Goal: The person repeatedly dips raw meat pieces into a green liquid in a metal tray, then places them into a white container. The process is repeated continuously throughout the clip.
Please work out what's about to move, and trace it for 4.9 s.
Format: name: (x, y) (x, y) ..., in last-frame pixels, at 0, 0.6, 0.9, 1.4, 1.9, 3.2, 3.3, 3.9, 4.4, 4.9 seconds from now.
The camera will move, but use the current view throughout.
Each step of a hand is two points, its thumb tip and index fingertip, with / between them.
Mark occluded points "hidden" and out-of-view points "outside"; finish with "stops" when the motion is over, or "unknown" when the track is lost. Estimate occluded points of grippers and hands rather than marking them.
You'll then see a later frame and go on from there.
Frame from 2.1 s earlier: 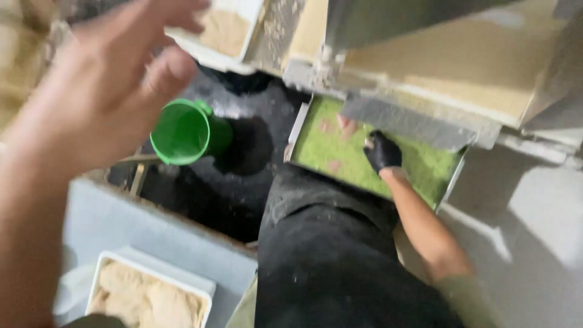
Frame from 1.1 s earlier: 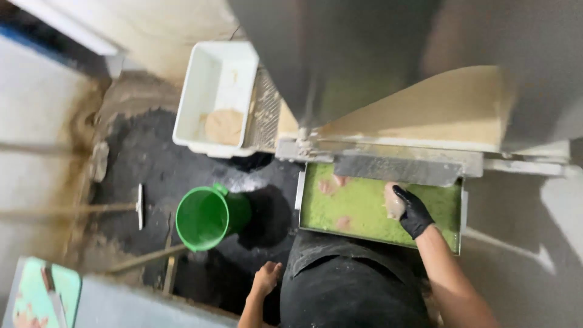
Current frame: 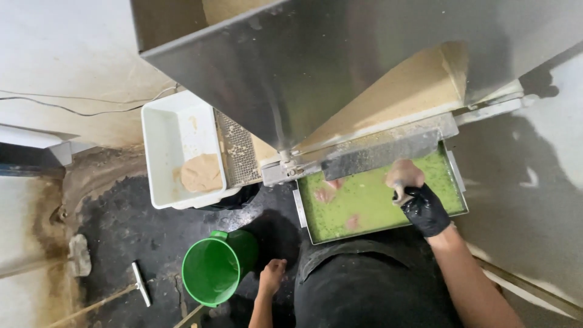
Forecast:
chicken fillet: (404, 178) (381, 191) (367, 189) (360, 185) (354, 179) hidden hidden (348, 114) stops
left hand: (286, 260)/(286, 264) (295, 280)/(296, 287) (300, 281)/(301, 287) (297, 272)/(299, 276) (296, 267)/(297, 274) (284, 284)/(286, 292) (284, 285)/(287, 293) (290, 284)/(294, 293) (286, 277)/(288, 282) (289, 278)/(291, 280)
right hand: (408, 183)/(404, 181) (386, 191)/(384, 183) (375, 195)/(376, 190) (379, 173)/(370, 176) (373, 149)/(364, 150) (335, 101)/(342, 96) (340, 105)/(347, 100) (373, 193)/(370, 180) (376, 185)/(365, 177) (373, 183)/(371, 168)

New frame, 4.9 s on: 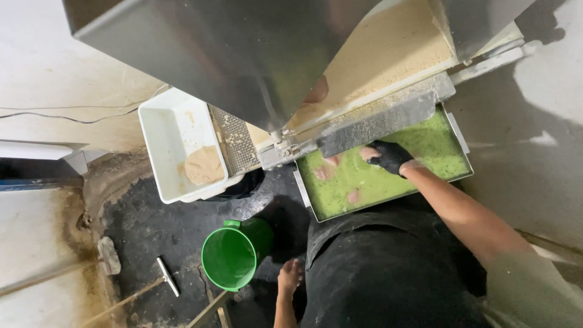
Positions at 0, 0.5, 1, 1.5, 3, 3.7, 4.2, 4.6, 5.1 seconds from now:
chicken fillet: (318, 90) (318, 90) hidden hidden (216, 139) (376, 97) (374, 66) (374, 66) hidden
chicken fillet: (369, 153) (369, 162) (375, 159) (373, 167) hidden (358, 57) (358, 57) hidden hidden
chicken fillet: hidden hidden hidden hidden hidden hidden (336, 179) (347, 172) (368, 170)
left hand: (297, 260)/(301, 262) (274, 217)/(275, 217) (244, 137)/(244, 138) (241, 113)/(243, 119) (196, 135)/(194, 142) (353, 86)/(350, 95) (383, 115)/(376, 100) (286, 185)/(287, 179) (257, 119)/(247, 119)
right hand: (371, 159)/(369, 144) (371, 167)/(372, 160) (393, 151)/(395, 147) (401, 181)/(387, 165) (331, 174)/(324, 164) (333, 171)/(333, 162) (350, 177)/(345, 170) (362, 179)/(362, 171) (378, 160)/(385, 164)

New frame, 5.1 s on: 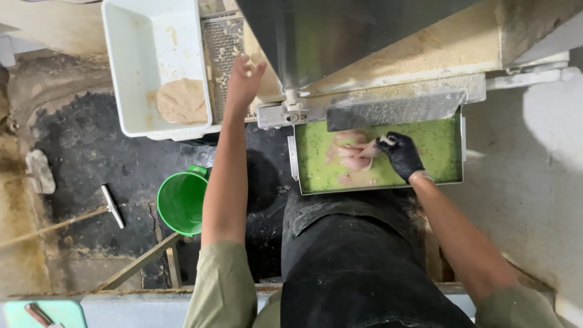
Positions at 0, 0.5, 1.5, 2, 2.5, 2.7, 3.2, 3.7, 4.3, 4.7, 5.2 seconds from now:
chicken fillet: hidden hidden hidden hidden hidden hidden hidden hidden (235, 73) (223, 46) (170, 57)
chicken fillet: hidden hidden (238, 47) (209, 57) (376, 135) (417, 73) (413, 41) hidden hidden hidden hidden
chicken fillet: (363, 150) (392, 147) (390, 140) (406, 139) (425, 143) (435, 148) (407, 143) (382, 111) (424, 44) (424, 44) hidden
left hand: (264, 61)/(248, 57) (257, 58)/(255, 50) (213, 35)/(214, 31) (184, 51)/(187, 47) (358, 124)/(366, 106) (401, 56)/(397, 51) (377, 153)/(374, 129) (240, 61)/(242, 69) (219, 61)/(213, 59) (199, 26)/(190, 12) (144, 51)/(141, 37)
right hand: (376, 143)/(382, 149) (403, 142)/(410, 138) (393, 146)/(399, 147) (411, 138)/(414, 129) (422, 142)/(425, 138) (443, 141)/(433, 145) (412, 144)/(408, 136) (398, 98)/(399, 87) (391, 69)/(392, 63) (360, 150)/(358, 139) (358, 167)/(347, 159)

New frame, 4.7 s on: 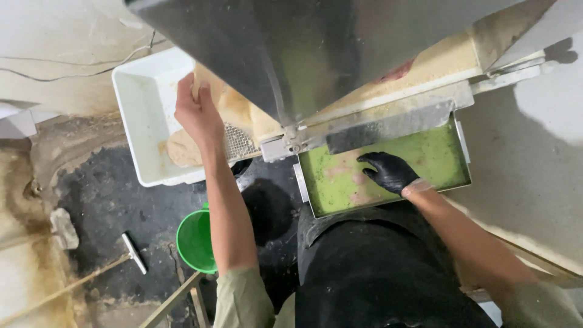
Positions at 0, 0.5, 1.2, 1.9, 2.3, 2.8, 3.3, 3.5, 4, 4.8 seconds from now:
chicken fillet: (223, 98) (178, 113) (185, 150) stops
chicken fillet: hidden hidden hidden hidden (249, 107) (215, 84) (148, 76) (173, 90) stops
chicken fillet: (396, 71) hidden hidden hidden hidden hidden hidden hidden hidden (246, 93)
chicken fillet: hidden (346, 170) (365, 170) (389, 174) (394, 166) (399, 156) (400, 168) (396, 172) (387, 160) (375, 174)
left hand: (201, 87)/(192, 77) (155, 114)/(151, 102) (257, 97)/(248, 95) (251, 110)/(249, 109) (224, 104)/(227, 105) (191, 82)/(195, 76) (130, 71)/(139, 72) (159, 69)/(166, 70) (245, 96)/(247, 97) (220, 94)/(218, 88)
right hand: (364, 170)/(360, 159) (365, 185)/(353, 179) (372, 166)/(367, 156) (380, 181)/(387, 170) (393, 173)/(396, 161) (404, 157)/(419, 157) (409, 165)/(419, 160) (412, 166)/(414, 163) (398, 152)/(402, 145) (379, 157)/(374, 156)

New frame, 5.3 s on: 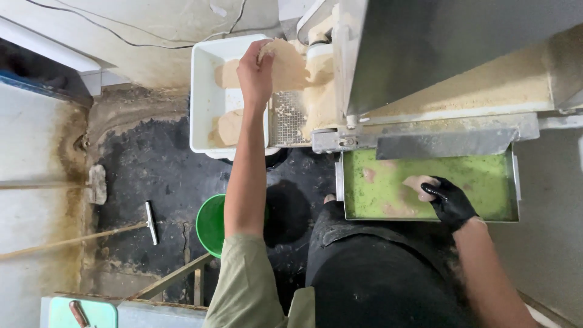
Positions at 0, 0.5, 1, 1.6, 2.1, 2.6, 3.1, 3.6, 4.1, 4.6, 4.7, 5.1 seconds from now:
chicken fillet: (285, 64) (214, 68) (246, 96) stops
chicken fillet: (420, 187) (438, 189) (496, 101) hidden hidden hidden hidden hidden hidden (310, 89) (311, 82) (291, 70)
chicken fillet: hidden hidden hidden hidden hidden (397, 173) (433, 178) (436, 178) (458, 197) (444, 193) (445, 187) (465, 163)
left hand: (267, 55)/(272, 42) (202, 57)/(207, 48) (268, 150)/(267, 149) (304, 234)/(299, 233) (308, 254)/(303, 253) (310, 254)/(305, 255) (305, 196)/(301, 195) (318, 94)/(315, 92) (313, 83)/(306, 85) (307, 87)/(303, 90) (302, 78)/(299, 82) (287, 70)/(289, 56)
right hand: (428, 185)/(427, 177) (438, 190)/(444, 187) (492, 101)/(510, 90) (399, 187)/(399, 173) (367, 183)/(361, 175) (399, 181)/(404, 172) (428, 182)/(436, 169) (447, 168)/(445, 166) (452, 195)/(452, 172) (450, 198)/(443, 189) (452, 189)/(442, 183) (476, 156)/(479, 152)

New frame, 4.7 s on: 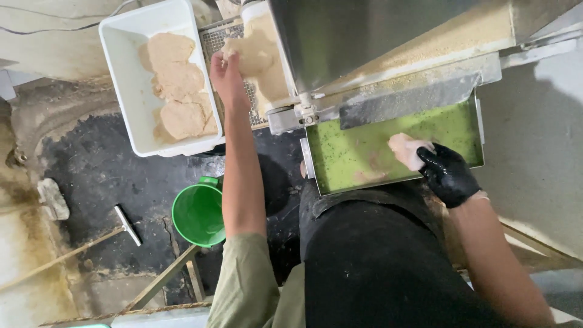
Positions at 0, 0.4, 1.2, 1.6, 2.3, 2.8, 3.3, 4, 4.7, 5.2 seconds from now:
chicken fillet: (249, 55) (221, 44) (218, 100) (215, 110) (371, 132) (454, 4) (454, 4) hidden hidden hidden
chicken fillet: (410, 150) (427, 125) hidden hidden hidden hidden hidden hidden (230, 63) (199, 42)
chicken fillet: hidden hidden hidden hidden hidden hidden hidden (385, 140) (380, 153) (375, 162)
left hand: (236, 53)/(234, 58) (213, 47)/(211, 29) (204, 101)/(200, 93) (201, 107)/(197, 99) (363, 127)/(363, 115) (445, 123)/(452, 88) (270, 145)/(256, 136) (245, 70)/(247, 73) (205, 57)/(203, 54) (179, 26)/(184, 32)
right hand: (417, 153)/(406, 146) (437, 116)/(440, 111) (331, 65)/(341, 56) (348, 52)/(367, 30) (408, 124)/(415, 108) (417, 153)/(417, 140) (348, 155)/(349, 158) (385, 149)/(398, 153) (380, 161)/(381, 148) (367, 178)/(366, 134)

